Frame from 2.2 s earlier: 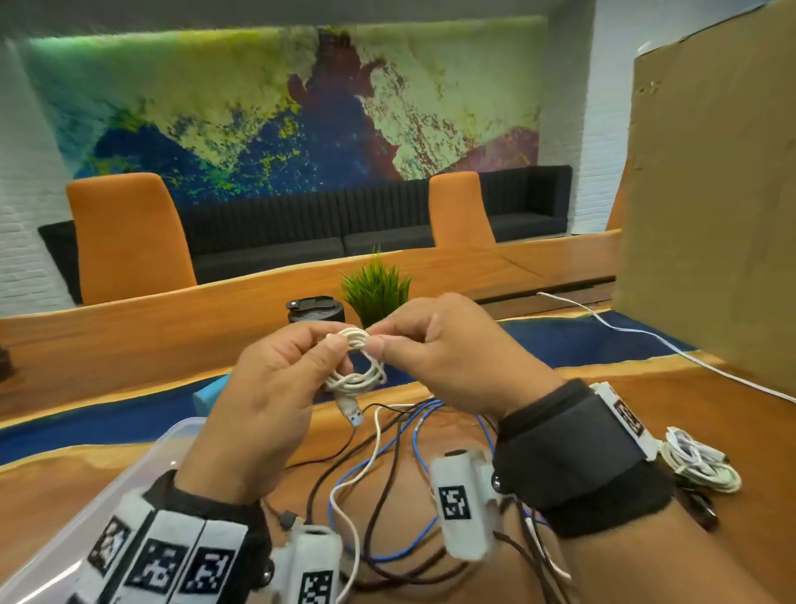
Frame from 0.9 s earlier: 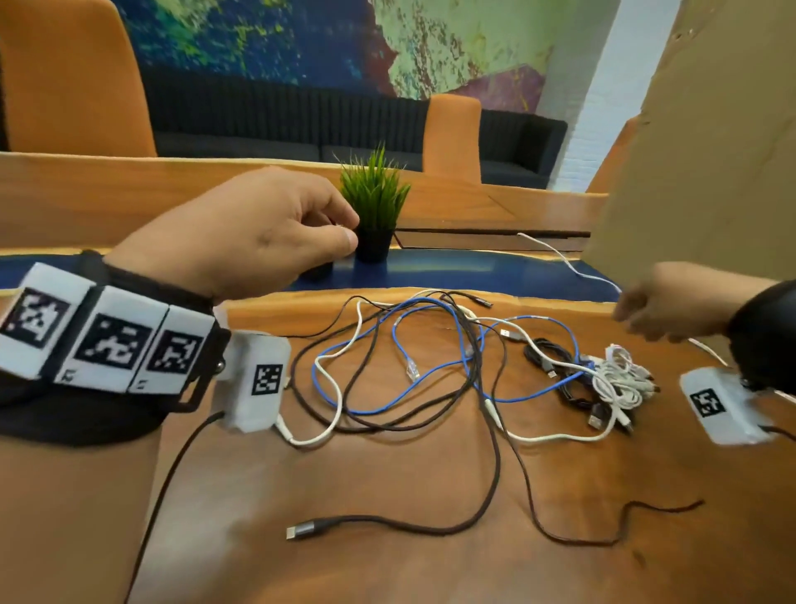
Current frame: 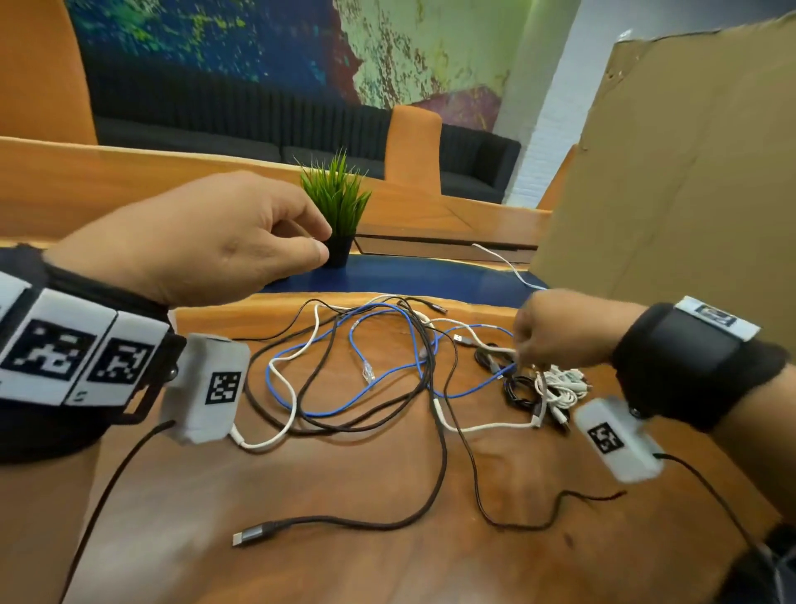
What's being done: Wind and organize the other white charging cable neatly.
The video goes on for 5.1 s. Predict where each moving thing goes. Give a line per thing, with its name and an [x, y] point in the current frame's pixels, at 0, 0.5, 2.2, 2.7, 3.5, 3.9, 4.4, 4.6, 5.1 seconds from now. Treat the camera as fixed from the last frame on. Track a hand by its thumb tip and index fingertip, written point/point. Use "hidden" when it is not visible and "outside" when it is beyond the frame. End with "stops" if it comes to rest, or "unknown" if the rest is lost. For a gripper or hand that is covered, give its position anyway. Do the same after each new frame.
white charging cable: [404, 303] [423, 150] outside [350, 75] [433, 62] [411, 55] [337, 225] [372, 262] [303, 94]
left hand: [327, 242]/[335, 232] [324, 232]/[335, 229] [338, 258]/[314, 205] [278, 217]/[283, 229] [311, 266]/[310, 274] [288, 192]/[259, 147] [145, 32]/[177, 78] [218, 102]/[263, 125] [197, 50]/[226, 51]
right hand: [523, 356]/[537, 363] [533, 2]/[525, 27] outside [459, 212]/[445, 223] [449, 22]/[438, 50] [473, 14]/[457, 35] [379, 239]/[396, 279] [369, 160]/[406, 204] [332, 140]/[316, 153]

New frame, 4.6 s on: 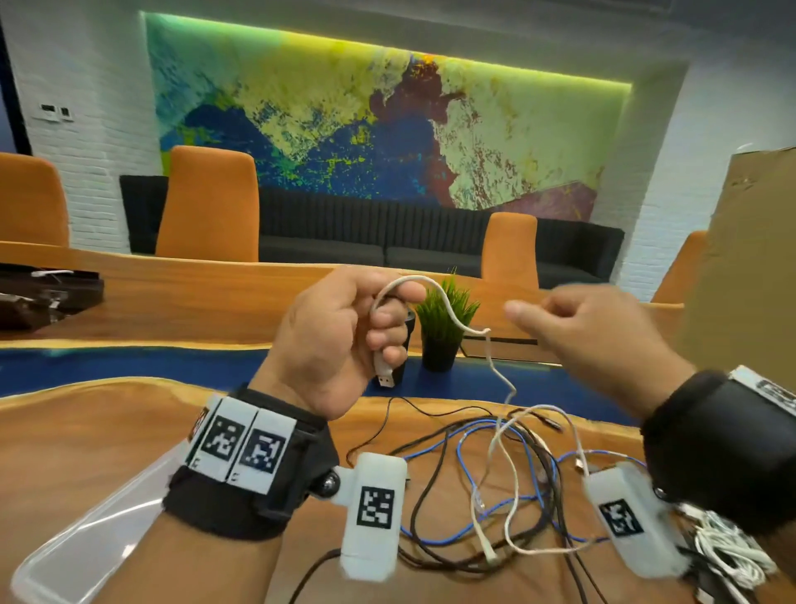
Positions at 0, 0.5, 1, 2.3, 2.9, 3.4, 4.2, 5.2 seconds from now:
white charging cable: [507, 405] [455, 272] [455, 294] [485, 330] [443, 347] [464, 340] [466, 355] [465, 347]
left hand: [389, 278]/[423, 295] [385, 253]/[409, 258] [445, 300]/[459, 325] [472, 333]/[489, 361] [447, 332]/[460, 359] [459, 344]/[450, 377] [462, 345]/[467, 378] [454, 334]/[463, 340]
right hand: [501, 309]/[531, 341] [473, 299]/[459, 309] [458, 300]/[470, 299] [505, 304]/[496, 305] [470, 322]/[472, 327] [469, 348]/[477, 353] [474, 323]/[478, 327] [471, 316]/[457, 330]

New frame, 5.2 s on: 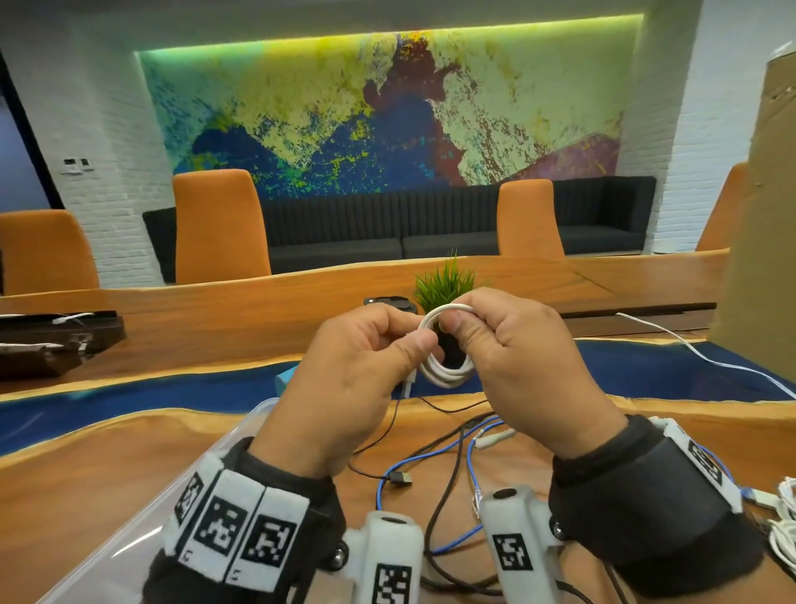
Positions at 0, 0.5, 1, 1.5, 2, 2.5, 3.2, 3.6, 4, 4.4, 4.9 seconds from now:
white charging cable: [445, 345] [372, 326] [429, 335] [430, 328] [396, 333] [421, 329] [421, 314] [354, 303] [416, 321] [433, 342] [425, 331]
left hand: [429, 332]/[442, 338] [348, 314]/[361, 321] [400, 324]/[415, 321] [402, 323]/[415, 314] [380, 332]/[389, 325] [391, 326]/[411, 326] [392, 304]/[405, 304] [337, 288]/[354, 292] [396, 305]/[415, 317] [416, 320]/[432, 331] [405, 318]/[416, 311]
right hand: [448, 309]/[435, 326] [486, 328]/[473, 334] [466, 315]/[454, 310] [419, 356]/[413, 353] [536, 259]/[525, 259] [486, 298]/[472, 292] [411, 349]/[402, 332] [434, 380]/[415, 383] [428, 367]/[434, 374] [417, 347]/[424, 352] [433, 330]/[425, 315]

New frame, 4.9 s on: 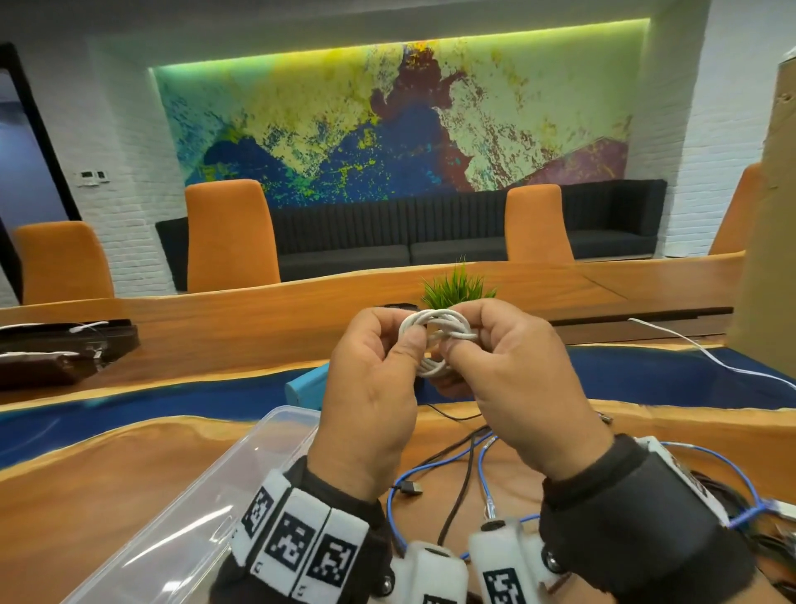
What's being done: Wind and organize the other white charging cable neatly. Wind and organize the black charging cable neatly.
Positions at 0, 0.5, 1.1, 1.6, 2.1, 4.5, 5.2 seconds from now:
white charging cable: [435, 339] [437, 351] [425, 342] [435, 347] [435, 329] outside outside
thin black charging cable: [458, 418] [458, 418] [458, 418] [458, 418] [458, 418] [639, 583] [515, 229]
left hand: [416, 326]/[427, 319] [438, 341]/[454, 339] [419, 328]/[432, 340] [467, 378]/[470, 354] [400, 313]/[417, 315] [434, 326]/[465, 322] [414, 340]/[423, 325]
right hand: [443, 338]/[435, 323] [443, 350]/[444, 338] [437, 349]/[436, 344] [446, 357]/[437, 348] [450, 335]/[446, 328] outside [631, 118]/[623, 140]

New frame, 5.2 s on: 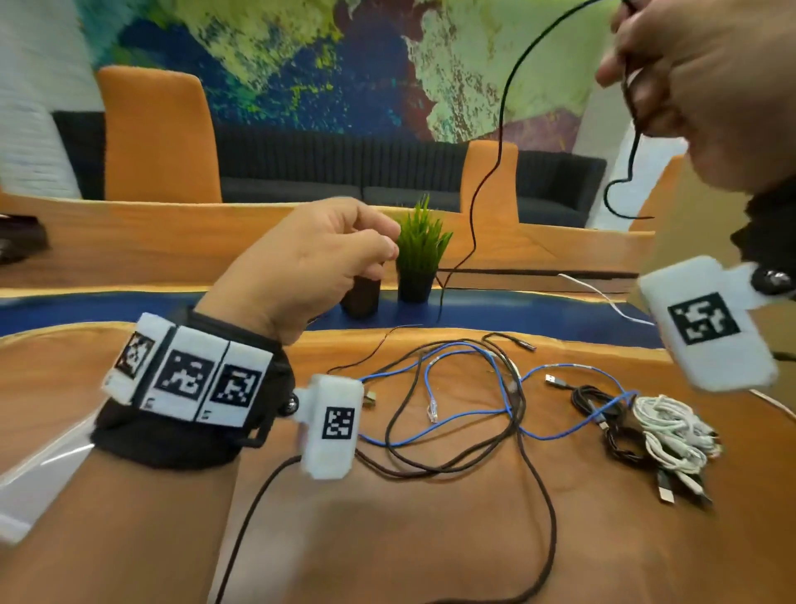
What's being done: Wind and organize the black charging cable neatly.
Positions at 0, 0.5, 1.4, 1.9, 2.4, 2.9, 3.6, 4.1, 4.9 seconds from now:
thin black charging cable: [500, 143] [394, 164] [387, 268] [490, 228] [468, 253] [403, 217] [427, 233] [398, 238] [397, 235]
left hand: [391, 243]/[400, 231] [362, 265]/[373, 273] [364, 263]/[404, 178] [378, 260]/[345, 226] [337, 221]/[362, 238] [365, 219]/[388, 229] [422, 245]/[442, 252] [386, 203]/[420, 220] [395, 234]/[419, 246]
right hand: [613, 55]/[604, 72] [574, 184]/[569, 184] [425, 260]/[410, 258] [470, 163]/[452, 144] [523, 259]/[507, 263] [419, 241]/[403, 244] [436, 244]/[432, 260] [422, 254]/[410, 260] [403, 282]/[418, 306]

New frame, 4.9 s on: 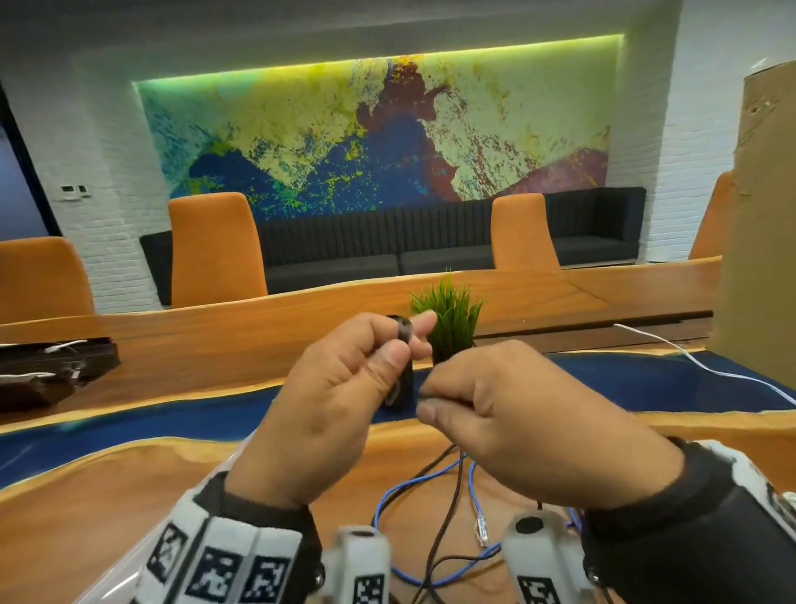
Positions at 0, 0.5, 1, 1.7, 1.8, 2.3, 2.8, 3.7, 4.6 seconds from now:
thin black charging cable: [402, 349] [393, 349] [399, 361] [412, 368] [415, 365] [444, 353] [374, 349] [429, 358] [396, 348]
left hand: [398, 350]/[427, 359] [386, 345]/[421, 351] [386, 337]/[419, 350] [406, 351]/[428, 376] [408, 352]/[429, 369] [419, 360]/[419, 340] [353, 344]/[361, 339] [405, 352]/[416, 346] [367, 343]/[373, 337]
right hand: [413, 403]/[436, 427] [417, 403]/[431, 424] [457, 334]/[456, 355] [446, 340]/[421, 332] [438, 349]/[413, 329] [457, 315]/[439, 324] [460, 336]/[436, 322] [448, 331]/[421, 331] [485, 355]/[468, 358]

